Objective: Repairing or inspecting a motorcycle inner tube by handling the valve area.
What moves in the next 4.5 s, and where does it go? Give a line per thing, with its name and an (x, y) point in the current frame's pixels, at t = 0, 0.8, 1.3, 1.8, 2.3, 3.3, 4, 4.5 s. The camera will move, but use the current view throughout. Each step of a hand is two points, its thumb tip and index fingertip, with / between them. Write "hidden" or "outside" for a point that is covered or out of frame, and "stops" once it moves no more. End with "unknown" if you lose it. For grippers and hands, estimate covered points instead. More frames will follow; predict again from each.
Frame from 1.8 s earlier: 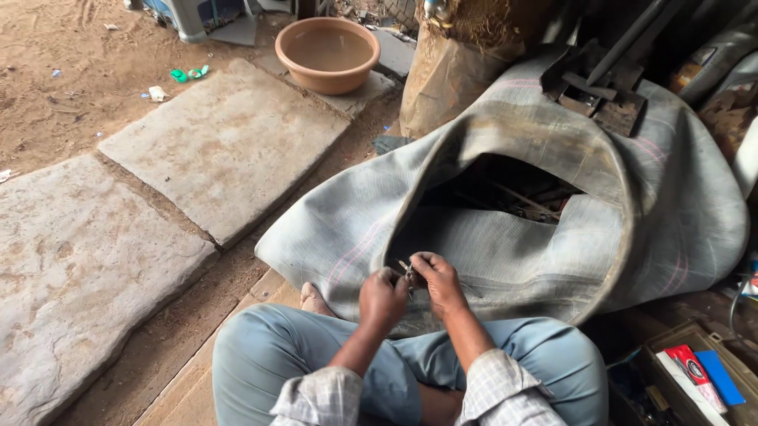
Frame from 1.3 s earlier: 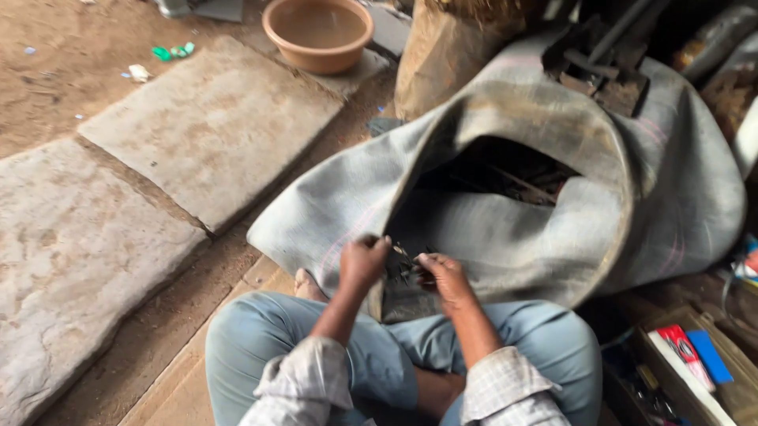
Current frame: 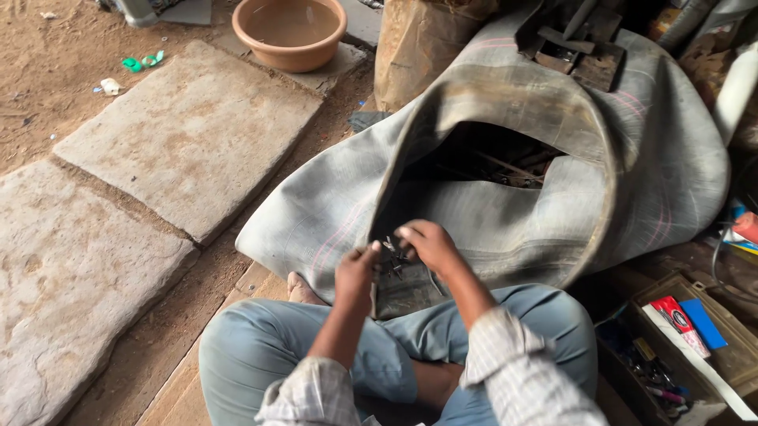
left hand: (377, 244)/(380, 249) (387, 244)/(386, 255) (386, 229)/(383, 234) (393, 235)/(387, 240) (385, 249)/(388, 255) (387, 242)/(390, 245) (412, 239)/(399, 241) (380, 247)/(381, 246)
right hand: (402, 230)/(397, 234) (403, 238)/(403, 247) (411, 231)/(405, 241) (399, 247)/(394, 262) (392, 230)/(403, 243) (398, 244)/(402, 255) (414, 238)/(391, 258) (389, 249)/(397, 260)

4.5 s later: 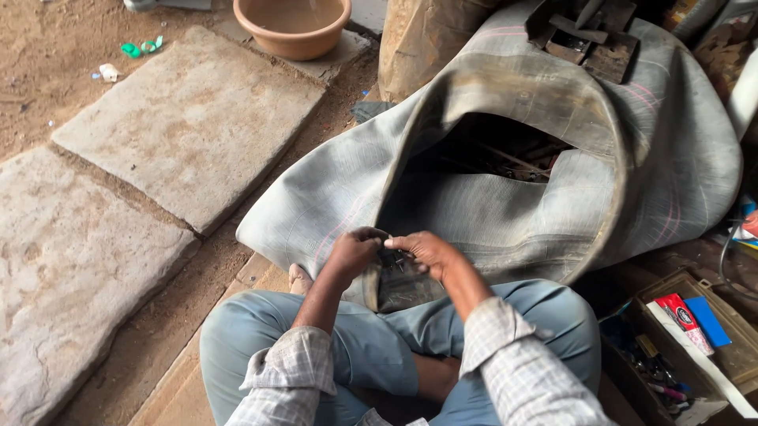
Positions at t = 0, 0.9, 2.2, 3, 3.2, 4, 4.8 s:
small cross-shaped valve tool: (399, 256) (399, 247) (414, 252) hidden hidden (416, 251) (407, 247)
left hand: (380, 239)/(381, 238) (391, 251)/(394, 237) (401, 255)/(405, 240) (398, 258)/(404, 243) (399, 263)/(405, 245) (404, 251)/(403, 241) (402, 250)/(402, 240)
right hand: (389, 241)/(397, 252) (387, 247)/(400, 256) (407, 258)/(410, 265) (412, 251)/(407, 268) (412, 254)/(410, 263) (421, 257)/(425, 272) (425, 255)/(421, 254)

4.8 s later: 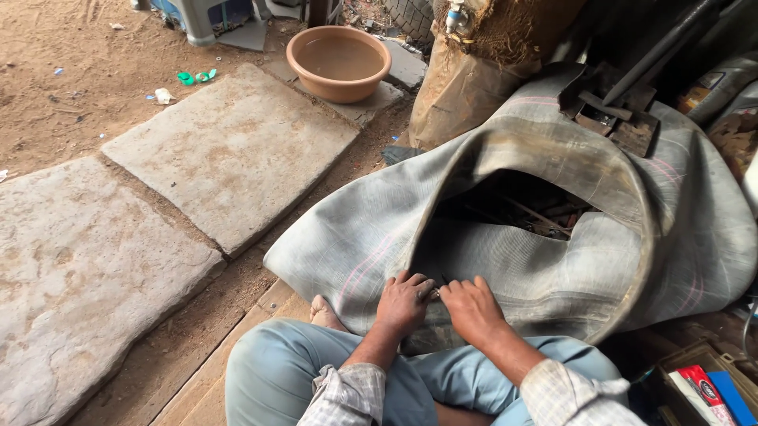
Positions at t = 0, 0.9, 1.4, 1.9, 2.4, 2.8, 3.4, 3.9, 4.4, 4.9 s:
large grey rubber inner tube: (521, 245) (520, 254) (524, 253) (521, 247) (527, 251) (538, 248) (538, 254) (533, 253) stops
left hand: (434, 293)/(434, 284) (432, 297)/(435, 283) (430, 297)/(436, 283) (430, 301)/(436, 288) (436, 299)/(438, 287) (439, 303)/(444, 269) (434, 308)/(427, 300) (401, 279)/(400, 294) (441, 301)/(416, 290) (412, 299)/(405, 298)
right hand: (454, 301)/(451, 299) (437, 301)/(446, 309) (446, 302)/(461, 299) (450, 297)/(440, 313) (447, 307)/(451, 306) (441, 302)/(442, 274) (433, 290)/(423, 275) (413, 294)/(409, 275) (419, 300)/(411, 279) (416, 292)/(410, 278)

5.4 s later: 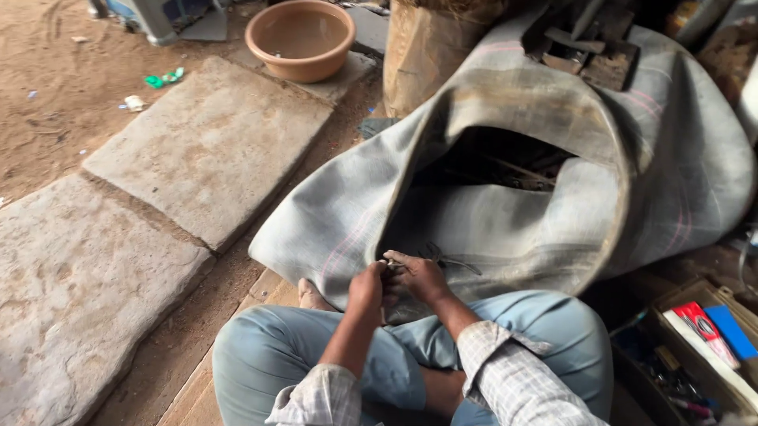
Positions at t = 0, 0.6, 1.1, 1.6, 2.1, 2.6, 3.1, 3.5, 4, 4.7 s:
left hand: (378, 267)/(375, 280) (400, 269)/(380, 272) (371, 261)/(384, 272) (402, 270)/(384, 265) (374, 257)/(384, 270) (403, 269)/(383, 266) (375, 256)/(386, 269) (397, 265)/(382, 266) (380, 257)/(376, 273) (389, 252)/(380, 262)

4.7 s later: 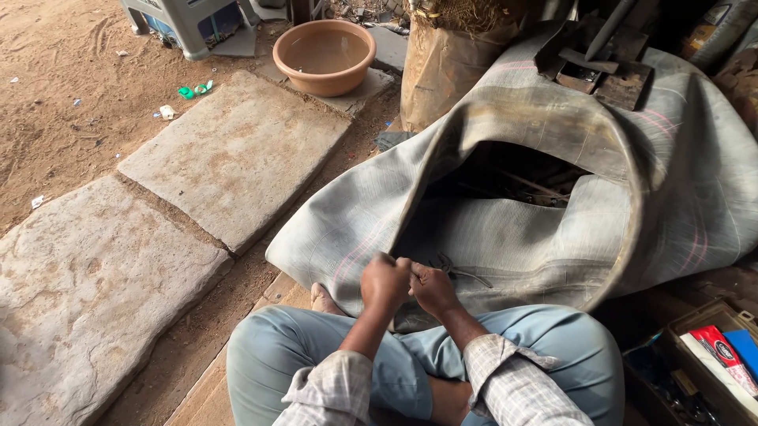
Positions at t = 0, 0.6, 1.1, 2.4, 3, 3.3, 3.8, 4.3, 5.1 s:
large grey rubber inner tube: (521, 220) (515, 222) (486, 226) (503, 220) (489, 218) (502, 215) stops
metal pliers: (458, 271) (458, 271) (458, 271) (458, 271) (458, 271) (444, 270) (483, 266) (479, 270) (471, 279)
left hand: (402, 258)/(393, 268) (400, 279)/(399, 278) (410, 271)/(409, 264) (367, 264)/(370, 268) (378, 278)/(390, 292) (390, 278)/(395, 295) (351, 258)/(359, 264) (345, 262)/(346, 267) (386, 280)/(392, 260)
right hand: (411, 274)/(403, 268) (415, 275)/(405, 261) (415, 273)/(415, 262) (422, 296)/(418, 298) (408, 289)/(411, 289) (440, 275)/(457, 260) (474, 255)/(471, 258) (458, 277)/(456, 262) (398, 287)/(397, 275)

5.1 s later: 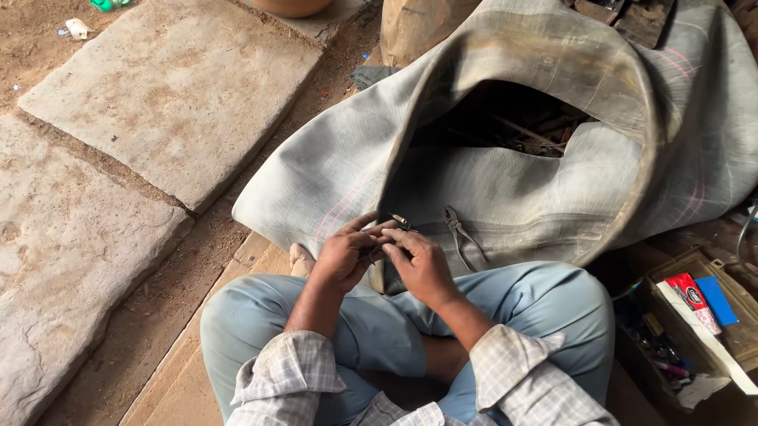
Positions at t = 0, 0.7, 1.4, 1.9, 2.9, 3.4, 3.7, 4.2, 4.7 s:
small brass valve stem piece: (400, 219) (400, 219) (400, 219) (400, 219) (400, 219) (402, 223) (396, 219) (402, 223) (425, 216)
left hand: (371, 236)/(376, 214) (362, 233)/(372, 227) (363, 233)/(371, 226) (368, 240)/(376, 218) (365, 235)/(370, 229) (392, 217)/(397, 205) (400, 227)/(407, 211) (412, 222)/(414, 217) (412, 218)/(415, 207)
right hand: (387, 245)/(384, 232) (415, 223)/(415, 219) (411, 226)/(409, 213) (400, 250)/(403, 244) (419, 235)/(418, 221) (417, 257)/(418, 239) (413, 253)/(408, 250) (419, 252)/(412, 234) (442, 213)/(441, 210)

